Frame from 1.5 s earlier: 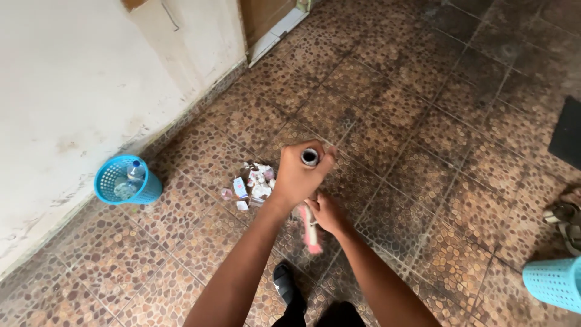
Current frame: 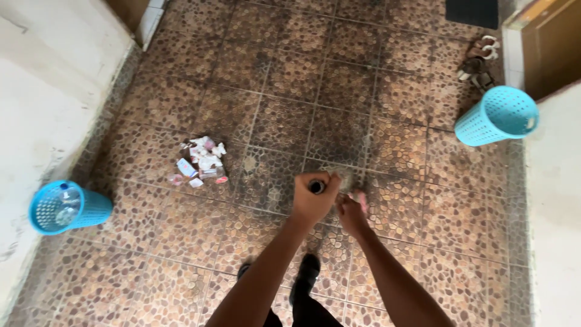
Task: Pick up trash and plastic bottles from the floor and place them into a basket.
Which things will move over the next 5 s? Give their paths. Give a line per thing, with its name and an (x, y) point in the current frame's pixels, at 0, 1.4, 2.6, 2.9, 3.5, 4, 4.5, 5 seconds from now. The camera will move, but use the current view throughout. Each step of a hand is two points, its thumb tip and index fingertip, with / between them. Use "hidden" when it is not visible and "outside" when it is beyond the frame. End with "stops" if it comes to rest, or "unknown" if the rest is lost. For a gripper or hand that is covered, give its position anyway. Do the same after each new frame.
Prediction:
broom with pink bristles: (340, 195) (304, 221) (315, 275) (313, 285) outside outside outside outside
left hand: (337, 174)/(330, 196) (291, 210)/(296, 219) (355, 266)/(336, 281) (345, 273)/(335, 290) outside outside outside outside
right hand: (338, 201)/(336, 197) (317, 221)/(319, 212) (309, 250)/(308, 238) (308, 265)/(309, 253) (295, 306)/(300, 288) outside outside outside

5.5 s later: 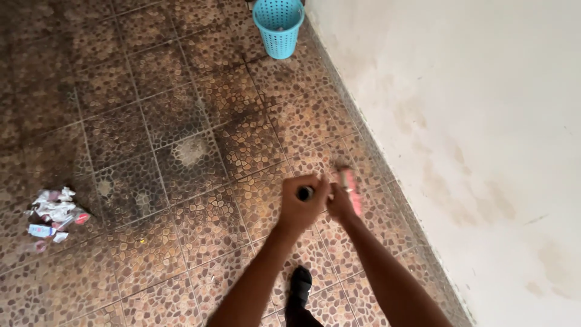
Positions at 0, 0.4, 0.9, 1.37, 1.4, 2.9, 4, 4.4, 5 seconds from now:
broom with pink bristles: (330, 192) (301, 180) (341, 197) (296, 206) (300, 204) (320, 196) (322, 182) (313, 177) (295, 205)
left hand: (326, 180)/(325, 197) (301, 156)/(293, 179) (331, 193)/(328, 214) (318, 193)/(310, 211) (321, 192)/(313, 209) (344, 190)/(339, 208) (345, 142)/(339, 162) (335, 135)/(328, 157) (292, 182)/(292, 188)
right hand: (324, 194)/(321, 186) (301, 184)/(299, 186) (342, 195)/(343, 195) (286, 207)/(287, 202) (282, 208)/(283, 200) (301, 217)/(299, 201) (303, 181)/(303, 171) (297, 176)/(296, 165) (288, 200)/(288, 191)

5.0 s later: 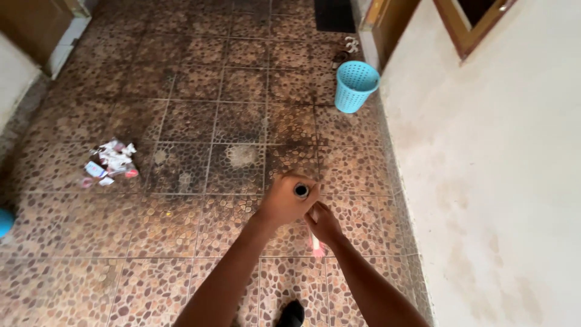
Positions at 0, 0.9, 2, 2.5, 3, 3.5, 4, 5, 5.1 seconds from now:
broom with pink bristles: (310, 216) (324, 219) (261, 215) (232, 220) (248, 242) (200, 234) (168, 236) (193, 277) (186, 282)
left hand: (319, 189)/(316, 195) (308, 218)/(309, 203) (237, 215)/(235, 191) (210, 223)/(212, 217) (216, 244)/(217, 238) (170, 224)/(173, 224) (130, 228)/(131, 221) (165, 278)/(169, 274) (164, 281)/(167, 275)
right hand: (305, 214)/(309, 207) (330, 221)/(335, 213) (258, 216)/(257, 211) (250, 229)/(250, 220) (265, 243)/(264, 239) (214, 237)/(218, 236) (190, 238)/(193, 235) (211, 270)/(215, 268) (204, 271)/(209, 269)

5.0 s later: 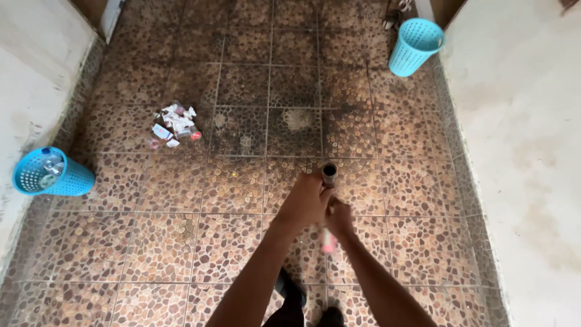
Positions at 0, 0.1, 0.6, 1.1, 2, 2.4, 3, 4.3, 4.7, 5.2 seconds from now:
broom with pink bristles: (328, 202) (325, 205) (362, 238) (412, 276) (278, 239) (221, 239) (272, 219) (167, 139) (164, 163) (172, 164)
left hand: (332, 190)/(332, 188) (338, 190)/(335, 187) (377, 238)/(374, 222) (417, 282)/(417, 276) (277, 241)/(272, 239) (207, 234)/(204, 222) (253, 214)/(255, 212) (136, 120)/(129, 114) (117, 114)/(118, 118) (132, 123)/(132, 129)
right hand: (326, 203)/(326, 203) (322, 203)/(323, 202) (352, 230)/(352, 229) (407, 276)/(407, 270) (279, 235)/(282, 230) (236, 225)/(235, 222) (286, 226)/(288, 225) (161, 168)/(169, 153) (192, 170)/(190, 167) (195, 174)/(201, 173)

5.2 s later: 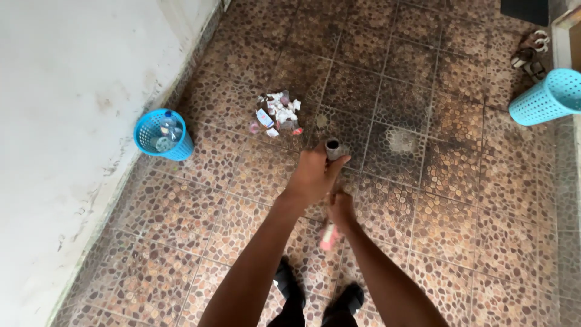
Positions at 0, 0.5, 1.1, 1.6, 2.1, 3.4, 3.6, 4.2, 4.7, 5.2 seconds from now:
broom with pink bristles: (332, 188) (294, 160) (355, 135) (403, 121) (365, 103) (267, 94) (268, 67) (320, 88) (355, 74) (317, 48)
left hand: (346, 157)/(337, 161) (319, 119)/(306, 112) (360, 99)/(364, 94) (422, 83)/(414, 94) (394, 49)/(394, 60) (278, 34)/(279, 41) (273, 20)/(273, 30) (329, 26)/(329, 40) (358, 33)/(355, 48) outside
right hand: (328, 192)/(330, 191) (290, 164)/(288, 161) (349, 145)/(349, 139) (393, 137)/(392, 131) (351, 122)/(349, 120) (263, 115)/(264, 108) (253, 96)/(254, 86) (319, 104)/(319, 101) (348, 93)/(346, 90) (305, 74)/(304, 74)

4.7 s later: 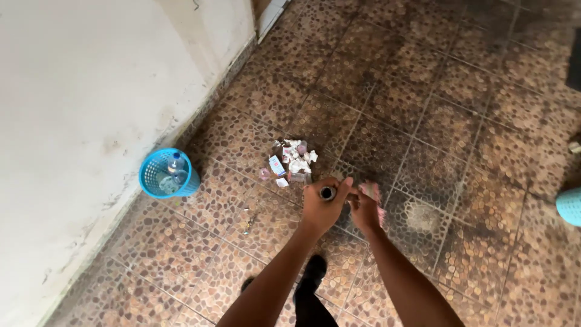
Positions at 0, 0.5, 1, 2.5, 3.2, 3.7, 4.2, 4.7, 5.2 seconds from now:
broom with pink bristles: (351, 197) (304, 176) (297, 178) (266, 83) (287, 78) (349, 80) (324, 76) (280, 83) (280, 67)
left hand: (349, 182)/(344, 196) (314, 134)/(315, 151) (305, 123)/(304, 141) (263, 40)/(265, 56) (283, 22)/(286, 40) (357, 38)/(358, 52) (336, 33)/(335, 33) (277, 31)/(279, 52) (266, 27)/(268, 39)
right hand: (348, 197)/(348, 191) (299, 177)/(298, 176) (294, 176)/(295, 174) (253, 115)/(255, 104) (287, 98)/(291, 106) (351, 85)/(344, 91) (306, 98)/(308, 87) (273, 105)/(272, 92) (287, 83)/(282, 72)

